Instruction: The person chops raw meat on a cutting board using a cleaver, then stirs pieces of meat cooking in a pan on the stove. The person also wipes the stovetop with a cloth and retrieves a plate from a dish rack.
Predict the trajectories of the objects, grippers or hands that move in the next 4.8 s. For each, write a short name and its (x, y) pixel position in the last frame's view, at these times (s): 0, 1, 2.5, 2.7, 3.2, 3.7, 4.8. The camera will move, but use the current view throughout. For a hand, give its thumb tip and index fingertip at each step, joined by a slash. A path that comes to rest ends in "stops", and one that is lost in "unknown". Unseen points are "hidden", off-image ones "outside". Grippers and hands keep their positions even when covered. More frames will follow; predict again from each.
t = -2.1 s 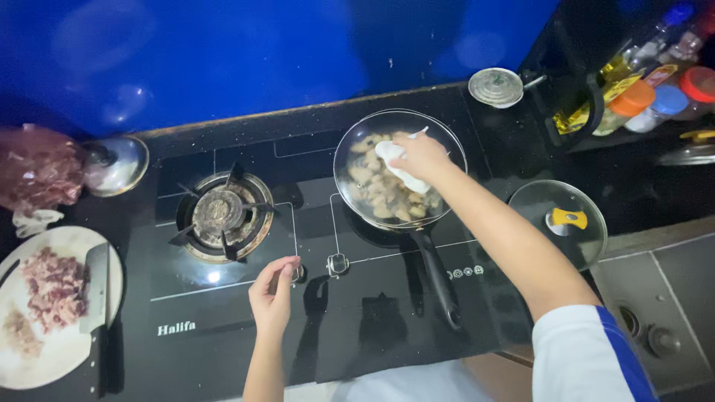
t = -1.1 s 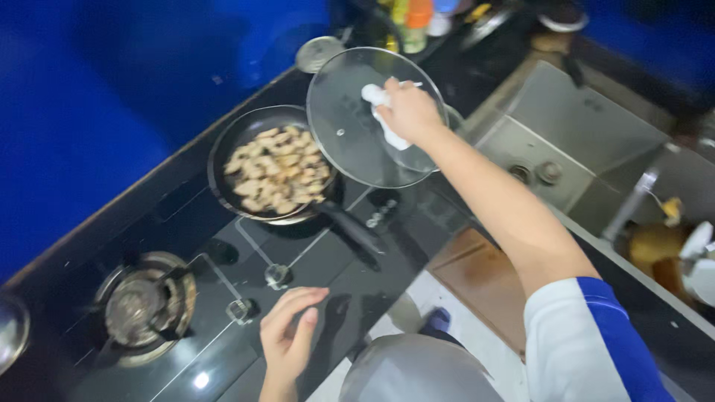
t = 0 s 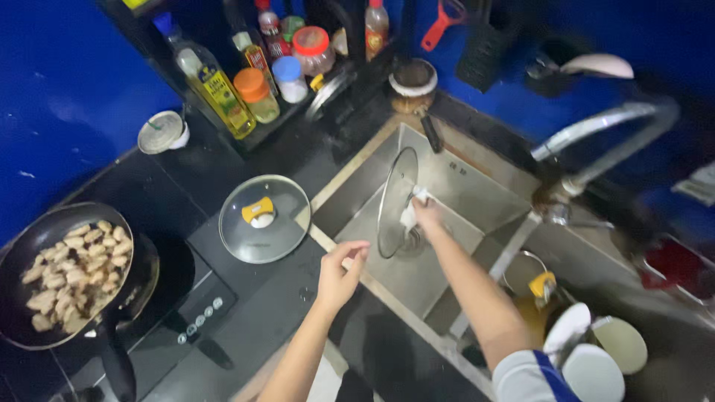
large glass pan lid with metal knob: (399, 202) (373, 193) (360, 206) stops
white cloth: (414, 209) (387, 200) outside outside outside stops
black frying pan with meat pieces: (65, 275) (65, 275) (65, 275) (65, 275) (65, 275) (65, 275) (88, 260)
left hand: (364, 252)/(366, 244) (387, 230)/(388, 221) outside outside outside outside outside/(128, 401)
right hand: (411, 195)/(421, 195) (386, 188)/(394, 194) outside/(101, 401) outside outside (201, 305)/(221, 291) (200, 304)/(203, 317)

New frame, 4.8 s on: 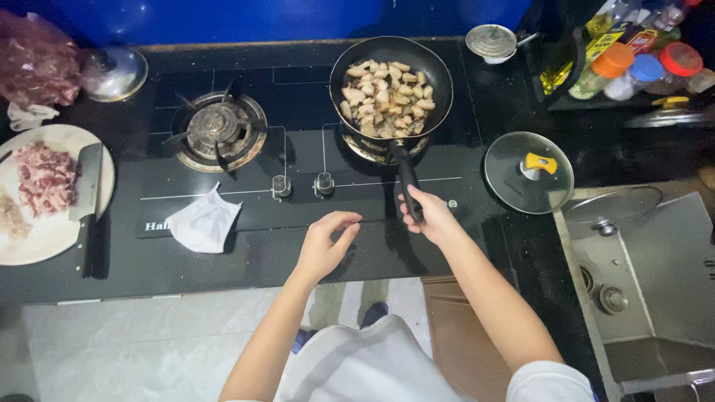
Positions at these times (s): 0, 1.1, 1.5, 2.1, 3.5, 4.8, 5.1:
black frying pan with meat pieces: (391, 89) (369, 78) stops
left hand: (356, 228)/(357, 217) (422, 330)/(433, 325) (643, 390)/(655, 384) outside outside outside outside
right hand: (413, 186)/(405, 197) (554, 320)/(552, 312) outside outside outside outside outside

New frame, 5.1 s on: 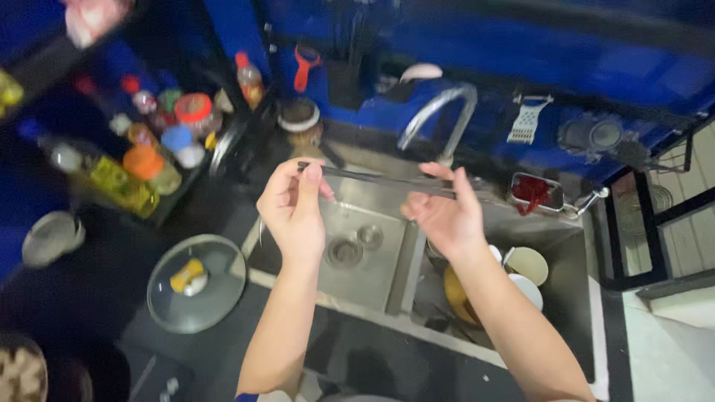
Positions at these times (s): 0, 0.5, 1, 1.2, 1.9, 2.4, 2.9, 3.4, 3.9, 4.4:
black frying pan with meat pieces: (17, 369) (17, 369) (17, 369) (17, 369) outside outside outside outside outside outside
pair of long black chopsticks: (380, 179) (370, 262) (254, 310) (193, 344) (151, 305) (134, 295) (128, 272) (138, 269) (144, 272) (150, 273)
left hand: (315, 166)/(320, 166) (289, 324)/(295, 315) outside outside outside/(119, 398) outside outside outside outside outside
right hand: (462, 169)/(428, 165) (432, 242)/(420, 253) (287, 287)/(277, 299) (240, 317)/(230, 329) (203, 281)/(191, 291) (192, 266)/(179, 278) (162, 243)/(151, 254) (174, 243)/(163, 254) (178, 247)/(168, 258) (182, 248)/(171, 258)

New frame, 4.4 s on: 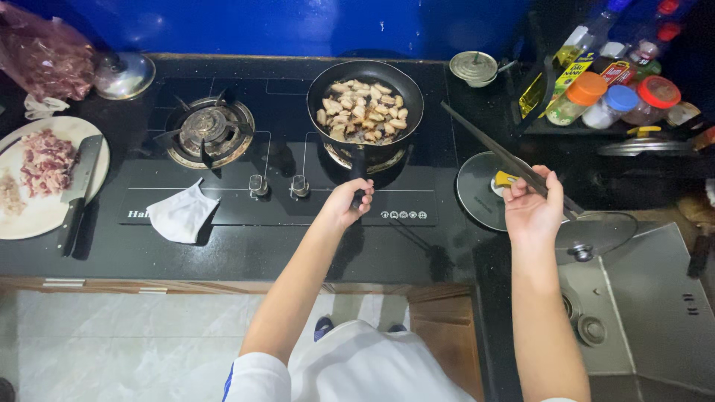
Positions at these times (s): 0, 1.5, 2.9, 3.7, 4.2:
pair of long black chopsticks: (512, 161) (521, 135) (173, 225) (55, 136) (88, 111)
cleaver with black handle: (80, 184) (80, 184) (80, 184) (57, 177) (87, 168)
left hand: (367, 184)/(369, 183) (359, 223)/(348, 213) (121, 311)/(128, 306) (74, 239)/(55, 239) (87, 227)/(75, 222)
right hand: (553, 173)/(538, 170) (566, 147)/(552, 146) (212, 210)/(202, 217) (91, 126)/(82, 130) (109, 111)/(101, 113)

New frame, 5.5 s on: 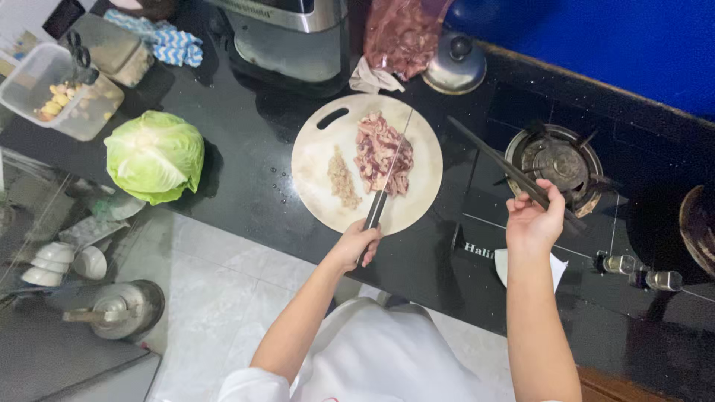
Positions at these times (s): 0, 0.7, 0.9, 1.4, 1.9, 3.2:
pair of long black chopsticks: (515, 173) (514, 191) (509, 196) (508, 203) (511, 206) (489, 200)
cleaver with black handle: (390, 173) (380, 169) (380, 164) (390, 181) (406, 180) (376, 180)
left hand: (379, 231)/(377, 231) (370, 228)/(358, 223) (371, 224)/(362, 222) (378, 233)/(370, 229) (388, 239)/(381, 238) (352, 242)/(342, 237)
right hand: (555, 186)/(542, 185) (548, 197)/(534, 193) (543, 203)/(530, 200) (542, 209)/(531, 207) (539, 212)/(527, 210) (527, 206)/(515, 205)

